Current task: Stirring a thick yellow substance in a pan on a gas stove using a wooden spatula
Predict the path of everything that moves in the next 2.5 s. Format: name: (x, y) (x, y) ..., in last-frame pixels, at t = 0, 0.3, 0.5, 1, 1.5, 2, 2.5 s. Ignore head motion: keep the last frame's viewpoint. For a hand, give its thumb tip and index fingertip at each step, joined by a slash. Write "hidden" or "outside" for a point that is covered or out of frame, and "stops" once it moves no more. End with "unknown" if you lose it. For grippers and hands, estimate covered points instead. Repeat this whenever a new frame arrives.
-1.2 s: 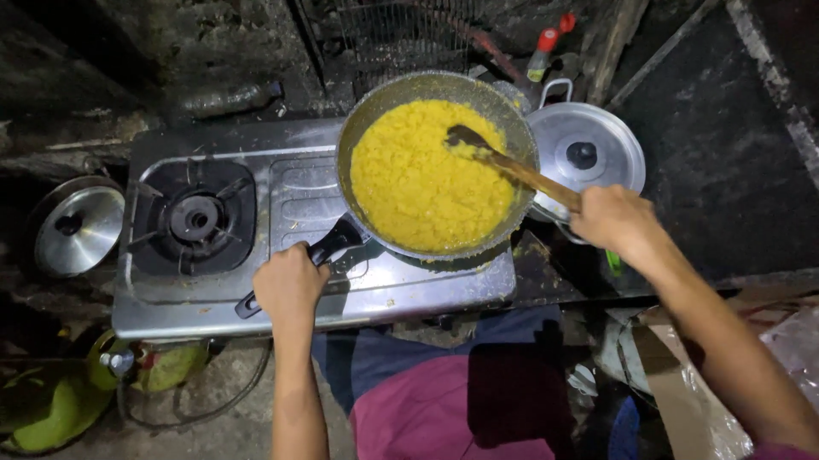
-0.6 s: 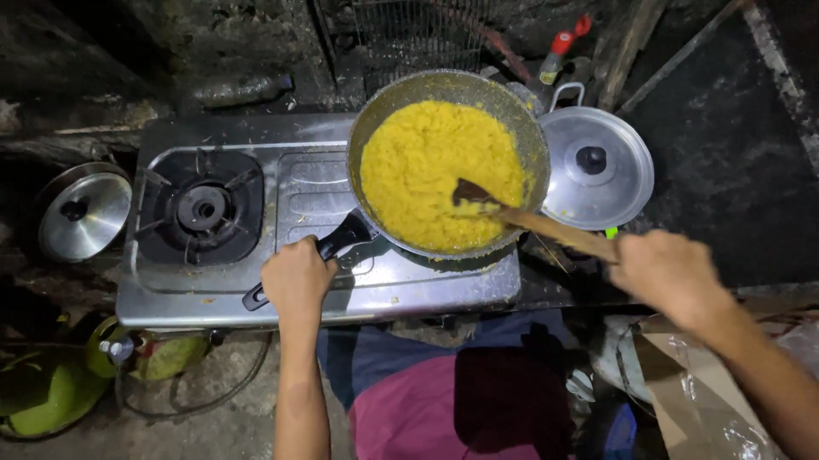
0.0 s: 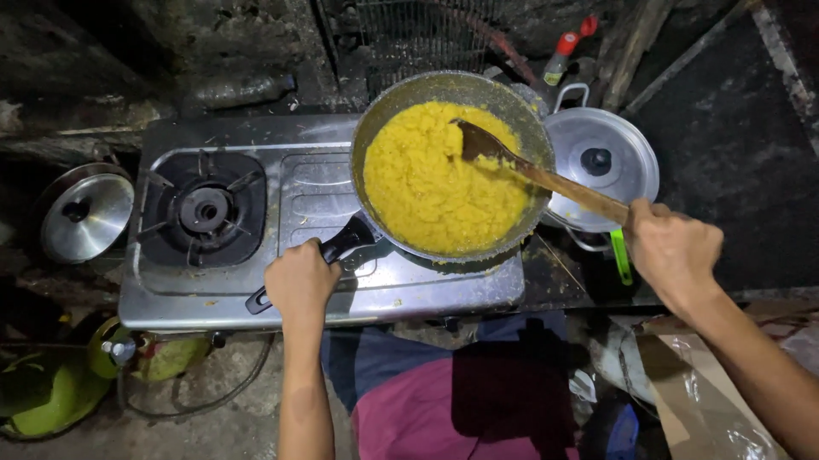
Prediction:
wooden spatula: (553, 181) (551, 174) (546, 174) (524, 223) (519, 189) (480, 185) (556, 176)
right hand: (647, 222)/(646, 224) (630, 219)/(643, 223) (620, 221)/(633, 224) (612, 236)/(628, 230) (589, 238)/(590, 243) (557, 213)/(567, 208) (619, 220)/(635, 230)

